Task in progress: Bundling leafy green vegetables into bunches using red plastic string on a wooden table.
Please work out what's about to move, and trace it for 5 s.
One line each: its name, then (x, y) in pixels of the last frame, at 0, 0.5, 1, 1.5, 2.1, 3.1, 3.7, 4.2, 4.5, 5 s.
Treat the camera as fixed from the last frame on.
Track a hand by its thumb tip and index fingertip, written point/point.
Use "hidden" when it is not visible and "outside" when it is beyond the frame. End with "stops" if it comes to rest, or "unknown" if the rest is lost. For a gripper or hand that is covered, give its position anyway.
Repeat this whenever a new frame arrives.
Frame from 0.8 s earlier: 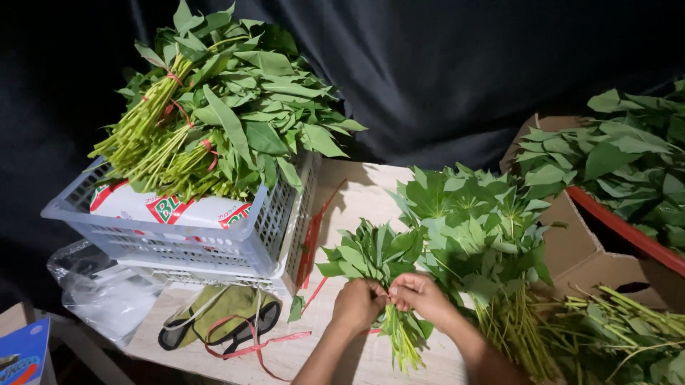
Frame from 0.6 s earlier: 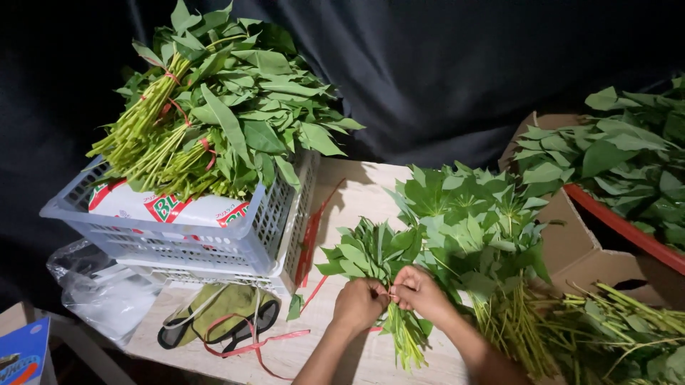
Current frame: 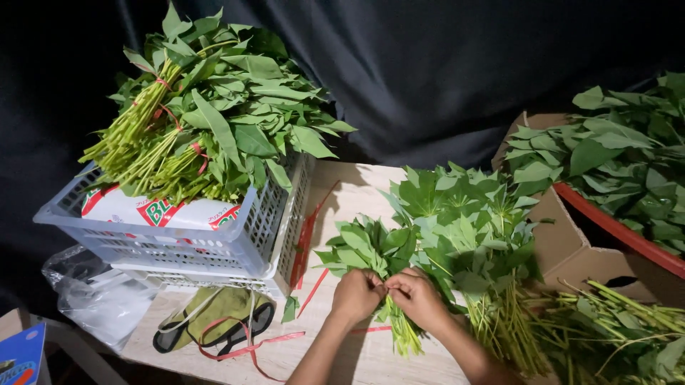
left hand: (381, 289)/(387, 296) (384, 286)/(392, 293) (384, 285)/(392, 291) (387, 282)/(391, 290) (388, 289)/(388, 295) (371, 309)/(374, 311) (358, 298)/(363, 299) (368, 285)/(368, 297) (373, 280)/(379, 289) (377, 279)/(378, 285)
right hand: (393, 292)/(388, 290) (396, 289)/(392, 290) (398, 289)/(393, 287) (394, 288)/(393, 286) (394, 292)/(393, 294) (399, 287)/(395, 287) (409, 282)/(406, 282) (396, 280)/(393, 279) (388, 291)/(387, 288) (383, 289)/(384, 294)

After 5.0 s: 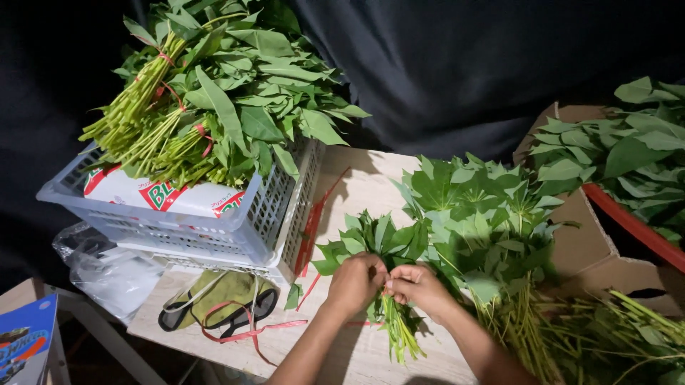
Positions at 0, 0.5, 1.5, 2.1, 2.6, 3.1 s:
left hand: (382, 274)/(382, 281) (387, 283)/(391, 289) (386, 287)/(389, 295) (383, 282)/(386, 290) (378, 288)/(378, 294) (369, 291)/(370, 296)

